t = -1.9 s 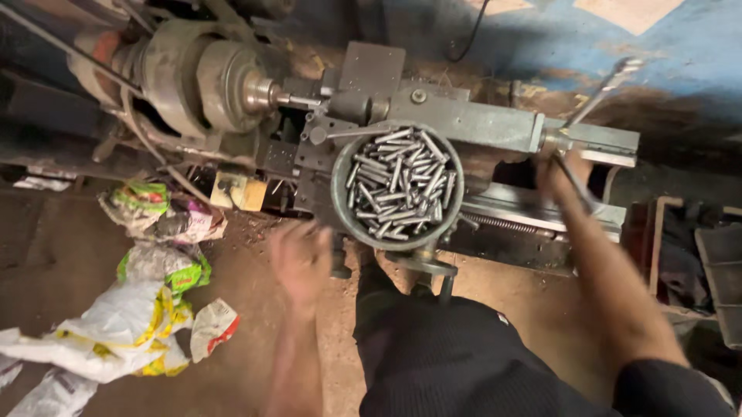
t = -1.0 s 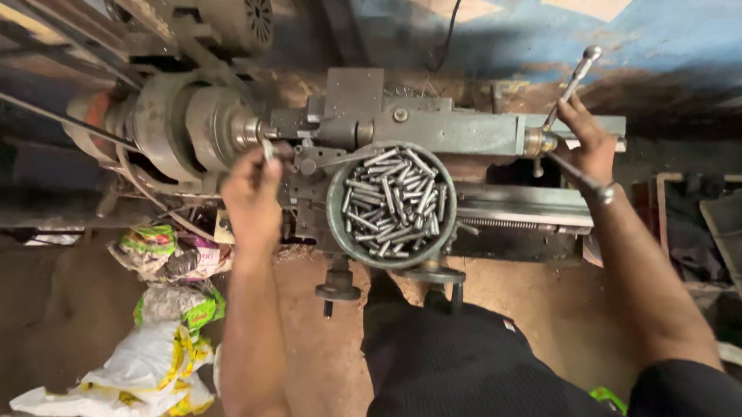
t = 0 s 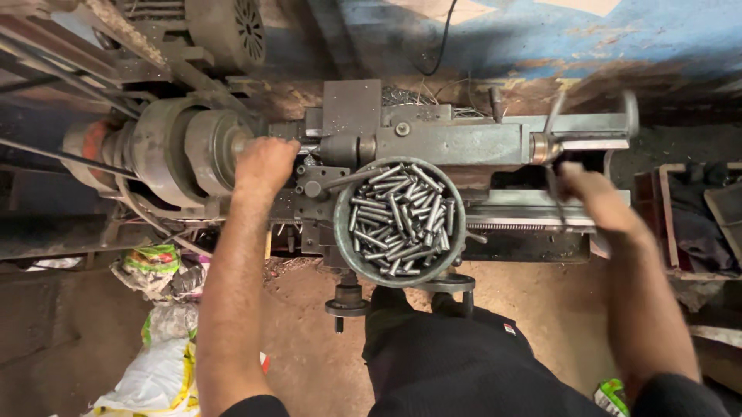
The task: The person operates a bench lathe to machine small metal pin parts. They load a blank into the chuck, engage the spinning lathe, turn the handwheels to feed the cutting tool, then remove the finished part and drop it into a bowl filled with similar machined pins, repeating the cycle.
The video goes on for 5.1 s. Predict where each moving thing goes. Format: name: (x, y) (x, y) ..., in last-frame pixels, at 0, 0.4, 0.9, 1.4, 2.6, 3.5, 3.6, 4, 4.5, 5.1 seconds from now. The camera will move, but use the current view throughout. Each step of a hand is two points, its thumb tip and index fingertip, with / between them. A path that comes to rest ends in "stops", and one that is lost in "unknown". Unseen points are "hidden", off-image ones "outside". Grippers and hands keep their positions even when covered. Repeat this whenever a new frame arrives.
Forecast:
three-spoke tailstock handwheel: (552, 148) (565, 143) (556, 137) (560, 135) (556, 141) (554, 144) (555, 145) (554, 143) (557, 148) (552, 151)
left hand: (288, 150)/(288, 154) (286, 163)/(285, 139) (226, 286)/(280, 234) (346, 294)/(341, 306) (325, 302)/(354, 295) (364, 300)/(320, 302) (350, 305)/(335, 298) (310, 311)/(297, 305) (330, 292)/(315, 284) (390, 224)/(379, 211)
right hand: (569, 167)/(559, 181) (680, 202)/(644, 199) (617, 66)/(611, 58) (615, 63)/(620, 62) (616, 73)/(617, 70) (612, 76)/(610, 74) (609, 76)/(610, 74) (610, 64)/(598, 84) (604, 194)/(567, 223) (567, 149)/(536, 152)

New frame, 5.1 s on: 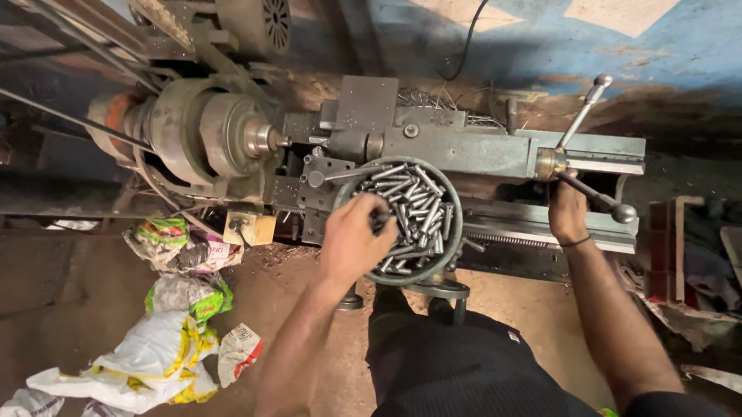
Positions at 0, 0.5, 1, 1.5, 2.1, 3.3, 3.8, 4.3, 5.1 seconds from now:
small steel pin: hidden (235, 183) (317, 139) (320, 138) (303, 139) (303, 139) (303, 139) (303, 139) hidden
left hand: (388, 220)/(379, 207) (259, 183)/(240, 174) (302, 141)/(303, 139) (302, 140)/(301, 144) (286, 218)/(273, 207) (357, 302)/(340, 290) (335, 292)/(337, 294) (310, 274)/(303, 272) (397, 209)/(409, 191)
right hand: (572, 165)/(542, 165) (569, 166)/(542, 168) (554, 173)/(546, 169) (637, 196)/(608, 219) (644, 145)/(679, 120) (627, 91)/(628, 93) (626, 96)/(628, 96) (648, 120)/(609, 144) (549, 179)/(531, 189)

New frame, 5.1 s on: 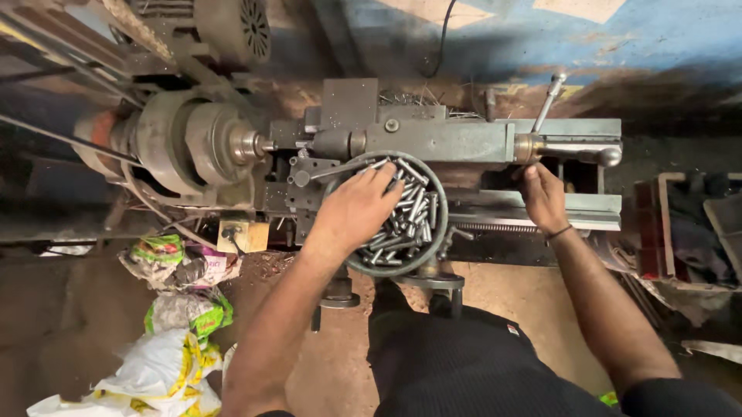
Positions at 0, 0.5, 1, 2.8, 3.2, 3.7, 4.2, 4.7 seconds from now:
small steel pin: hidden hidden hidden (302, 143) (287, 143) stops
left hand: (384, 203)/(394, 184) (381, 207)/(380, 197) (358, 205)/(363, 190) (276, 152)/(288, 149) (275, 165)/(269, 154) (331, 297)/(336, 310) (316, 305)/(328, 289) (354, 305)/(315, 296)
right hand: (531, 165)/(515, 177) (529, 162)/(515, 174) (530, 164)/(516, 174) (696, 185)/(656, 234) (609, 200)/(617, 179) (590, 82)/(589, 81) stops

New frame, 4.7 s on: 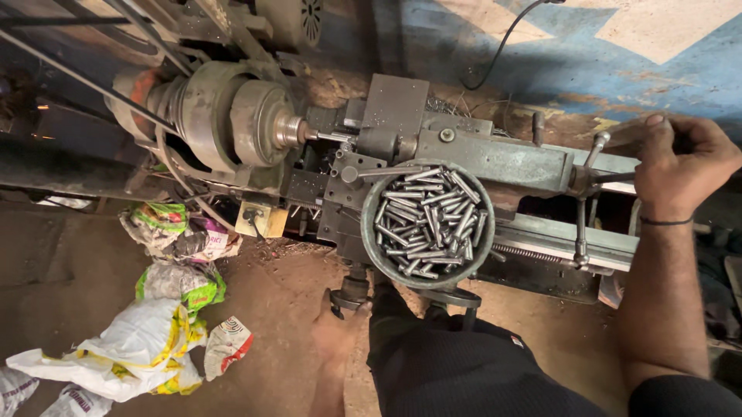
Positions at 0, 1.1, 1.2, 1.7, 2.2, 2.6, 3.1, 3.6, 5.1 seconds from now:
small steel pin: hidden hidden hidden (351, 188) (344, 138) (344, 138) (331, 137) stops
left hand: (365, 308)/(325, 293) (374, 251)/(369, 240) (394, 238)/(398, 221) (356, 185)/(354, 177) (326, 140)/(335, 137) (328, 141)/(330, 144) (305, 226)/(296, 223) (382, 307)/(366, 301) (304, 284)/(326, 282)
right hand: (661, 124)/(656, 127) (687, 108)/(712, 85) (668, 121)/(736, 93) (581, 170)/(585, 151) (577, 182)/(577, 163) (704, 213)/(664, 239) (683, 144)/(691, 134) (662, 139)/(662, 138) (561, 205)/(567, 217)

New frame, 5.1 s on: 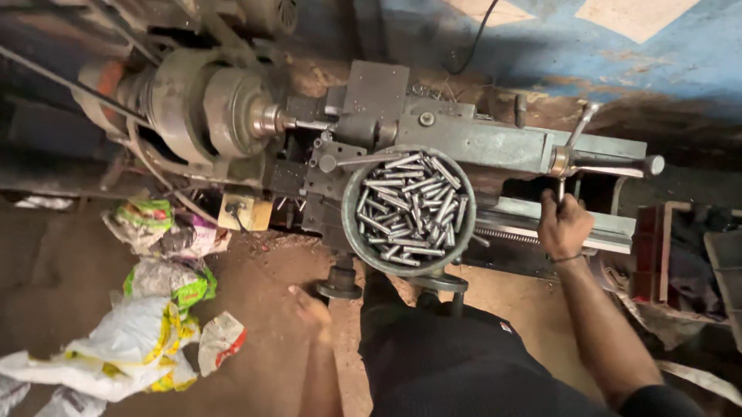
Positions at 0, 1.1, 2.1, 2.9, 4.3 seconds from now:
small steel pin: hidden (284, 195) (326, 126) (310, 125) (310, 125)
left hand: (291, 276)/(314, 274) (294, 199)/(299, 192) (307, 130)/(309, 131) (303, 260)/(302, 264) (361, 297)/(315, 280)
right hand: (545, 188)/(551, 200) (565, 146)/(572, 124) (559, 178)/(563, 176) (651, 200)/(663, 180) (640, 183)/(627, 190)

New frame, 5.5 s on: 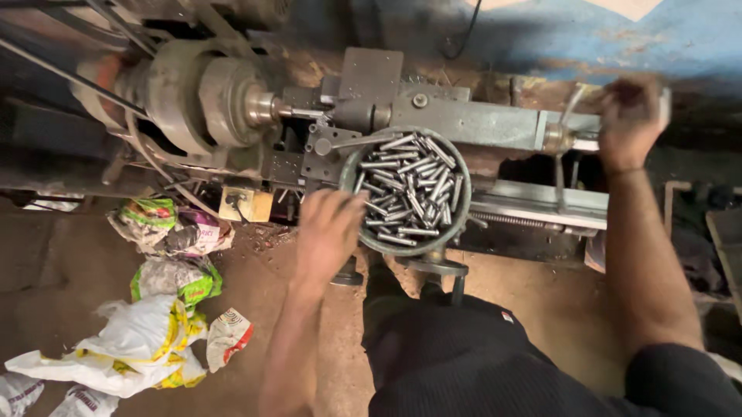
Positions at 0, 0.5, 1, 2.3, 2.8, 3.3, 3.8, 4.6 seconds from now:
small steel pin: hidden hidden (322, 109) (305, 109) stops
left hand: (357, 215)/(359, 197) (350, 181)/(353, 167) (303, 115)/(311, 113) (331, 273)/(330, 287) (333, 270)/(333, 262) (313, 273)/(332, 261) (339, 278)/(336, 278) (319, 278)/(347, 275)
right hand: (606, 95)/(636, 71) (580, 131)/(591, 97) (580, 130)/(589, 93) (631, 85)/(649, 68) (684, 396)/outside outside (675, 302)/(703, 265) (558, 190)/(579, 176)

